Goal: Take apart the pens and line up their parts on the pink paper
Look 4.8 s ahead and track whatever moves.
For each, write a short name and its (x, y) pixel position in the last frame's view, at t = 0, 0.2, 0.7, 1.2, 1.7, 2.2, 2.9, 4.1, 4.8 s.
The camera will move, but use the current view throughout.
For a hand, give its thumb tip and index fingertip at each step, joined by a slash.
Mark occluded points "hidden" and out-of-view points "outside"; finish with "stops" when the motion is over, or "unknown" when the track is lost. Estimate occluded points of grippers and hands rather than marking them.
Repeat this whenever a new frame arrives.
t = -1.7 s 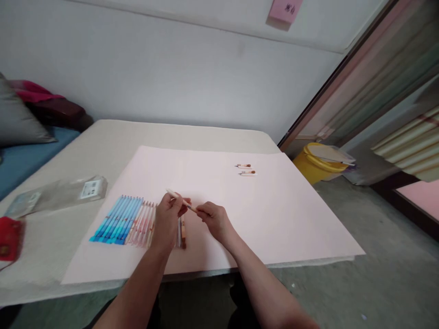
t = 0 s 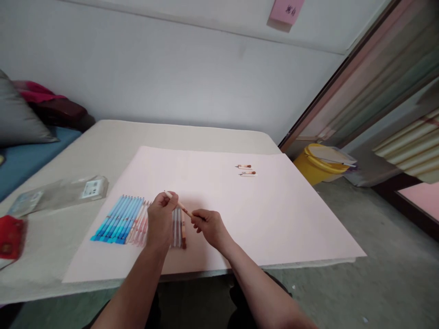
peach pen with brown top: (185, 210) (184, 208) (184, 210) (179, 210) (183, 221) (183, 228) (192, 216) stops
pale peach pen front barrel: (248, 175) (248, 175) (248, 175) (248, 175) (248, 175) (248, 175) (248, 175) (239, 178) (210, 202)
thin pen refill: (246, 176) (246, 176) (246, 176) (246, 176) (246, 176) (246, 176) (246, 176) (237, 178) (209, 204)
pen rear barrel with brown top: (250, 173) (250, 173) (250, 173) (250, 173) (250, 173) (250, 173) (250, 173) (242, 176) (213, 202)
left hand: (178, 195)/(176, 194) (178, 195)/(175, 190) (180, 196)/(177, 195) (180, 196)/(177, 187) (184, 200)/(181, 196) (170, 196)/(166, 194) (173, 198)/(170, 194) (179, 199)/(177, 195) (203, 218)/(200, 213)
right hand: (194, 218)/(189, 221) (194, 218)/(190, 221) (192, 219)/(189, 222) (193, 220)/(189, 224) (189, 224)/(189, 226) (190, 228)/(190, 225) (193, 224)/(194, 222) (241, 181)/(241, 181) (215, 206)/(213, 205)

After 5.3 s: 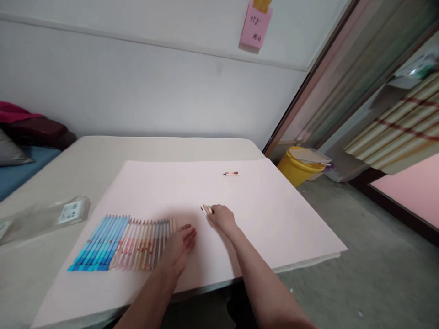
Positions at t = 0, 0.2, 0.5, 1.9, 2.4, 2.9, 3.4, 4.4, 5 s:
pale peach pen front barrel: (207, 210) (215, 210) (204, 215) (175, 221) (175, 227) (181, 227) (183, 229) (170, 223) (179, 227)
thin pen refill: (206, 215) (205, 220) (205, 220) (204, 222) (202, 238) (194, 225) (194, 219) (188, 228) (191, 233)
left hand: (194, 229)/(192, 225) (193, 230)/(191, 226) (194, 230)/(193, 225) (176, 219)/(176, 217) (176, 223)/(175, 221) (182, 222)/(182, 224) (186, 224)/(184, 226) (174, 217)/(172, 220) (186, 222)/(187, 225)
right hand: (212, 215)/(211, 216) (220, 213)/(217, 213) (205, 220)/(207, 222) (214, 224)/(211, 225) (212, 241)/(212, 243) (196, 236)/(198, 235) (191, 229)/(197, 229) (199, 232)/(197, 234) (196, 232)/(197, 229)

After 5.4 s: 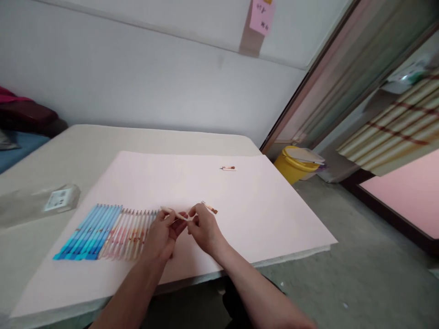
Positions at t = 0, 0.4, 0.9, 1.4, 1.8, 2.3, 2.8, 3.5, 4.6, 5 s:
pale peach pen front barrel: (173, 213) (171, 212) (165, 208) (164, 206) (162, 206) (159, 205) (159, 205) (159, 205) (152, 203) (149, 203)
thin pen refill: (186, 219) (184, 216) (178, 212) (178, 211) (175, 211) (173, 210) (173, 210) (174, 211) (168, 207) (164, 208)
pen rear barrel with brown top: (211, 208) (211, 208) (211, 208) (211, 208) (211, 208) (211, 208) (211, 208) hidden (204, 201) (199, 207)
left hand: (177, 211)/(174, 213) (172, 211)/(170, 211) (164, 207)/(163, 207) (164, 206)/(162, 207) (162, 206)/(160, 206) (160, 204)/(156, 205) (160, 204)/(157, 205) (160, 204)/(158, 205) (156, 203)/(152, 204) (152, 202)/(149, 203)
right hand: (192, 223)/(191, 217) (216, 196)/(214, 198) (222, 174)/(221, 176) (211, 186)/(209, 187) (200, 192)/(200, 191) (204, 194)/(200, 196) (205, 198)/(202, 200) (202, 201)/(198, 202) (206, 203)/(208, 206) (201, 208)/(201, 210)

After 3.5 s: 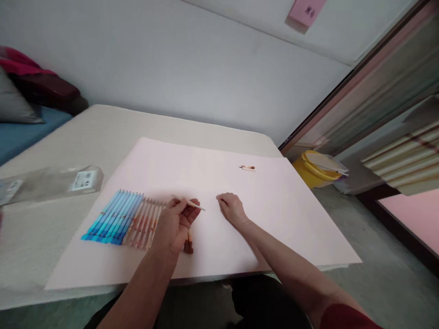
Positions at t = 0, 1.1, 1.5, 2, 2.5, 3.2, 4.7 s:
pale peach pen front barrel: (185, 201) (180, 198) (177, 198) (176, 198) (176, 198) (171, 196) (194, 204)
thin pen refill: (200, 208) (195, 204) (192, 205) (192, 204) (192, 203) (189, 205) hidden
pen rear barrel with brown top: hidden (225, 200) (220, 205) (216, 202) (215, 198) (204, 214) (209, 220)
left hand: (186, 200)/(185, 201) (182, 198)/(181, 199) (179, 197)/(178, 199) (179, 198)/(177, 198) (179, 197)/(177, 198) (176, 194)/(174, 196) (198, 203)/(198, 204)
right hand: (222, 200)/(217, 200) (227, 202)/(228, 205) (220, 206)/(221, 209) (216, 206)/(214, 197) (216, 205)/(213, 196) (208, 218)/(201, 211) (209, 218)/(208, 229)

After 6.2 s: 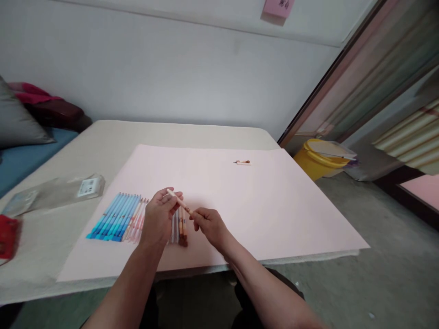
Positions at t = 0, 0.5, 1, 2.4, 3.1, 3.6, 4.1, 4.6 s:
pale peach pen front barrel: (177, 199) (177, 199) (177, 200) (180, 199) (182, 199) (186, 202) (185, 202) (175, 199)
pen rear barrel with brown top: (191, 213) (191, 214) (191, 215) (194, 221) (194, 215) (198, 221) (199, 221) (190, 209)
left hand: (178, 195)/(174, 190) (179, 194)/(178, 197) (182, 197)/(181, 199) (186, 198)/(185, 201) (187, 200)/(189, 201) (193, 202)/(195, 204) (190, 200)/(191, 202) (177, 198)/(177, 197)
right hand: (192, 214)/(190, 223) (192, 213)/(190, 223) (191, 213)/(190, 222) (193, 212)/(190, 222) (190, 213)/(191, 218) (195, 211)/(194, 218) (194, 212)/(193, 220) (204, 204)/(191, 205)

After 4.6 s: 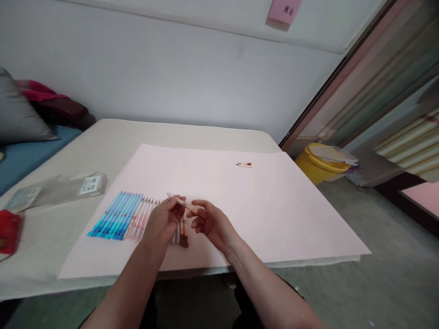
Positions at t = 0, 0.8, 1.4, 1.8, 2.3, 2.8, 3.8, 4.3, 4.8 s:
pale peach pen front barrel: (177, 199) (180, 199) (188, 212) (188, 211) hidden hidden hidden hidden hidden
pen rear barrel with brown top: (193, 209) (195, 218) (192, 235) (189, 235) hidden hidden hidden (188, 236) (188, 236)
bunch of peach and brown pen parts: (244, 164) (244, 164) (244, 164) (244, 164) (244, 164) (244, 164) (242, 175) (208, 204) (211, 206)
left hand: (179, 198)/(179, 197) (183, 197)/(184, 198) (170, 194)/(167, 193) (171, 194)/(169, 193) (206, 211)/(207, 212) (206, 211)/(207, 213) (206, 209)/(208, 212) (196, 204)/(197, 207) (191, 201)/(191, 202)
right hand: (207, 204)/(193, 205) (197, 213)/(194, 208) (194, 228)/(189, 221) (191, 227)/(189, 223) (216, 204)/(215, 203) (234, 176)/(233, 179) (242, 179)/(245, 182) (211, 209)/(212, 209) (217, 201)/(217, 202)

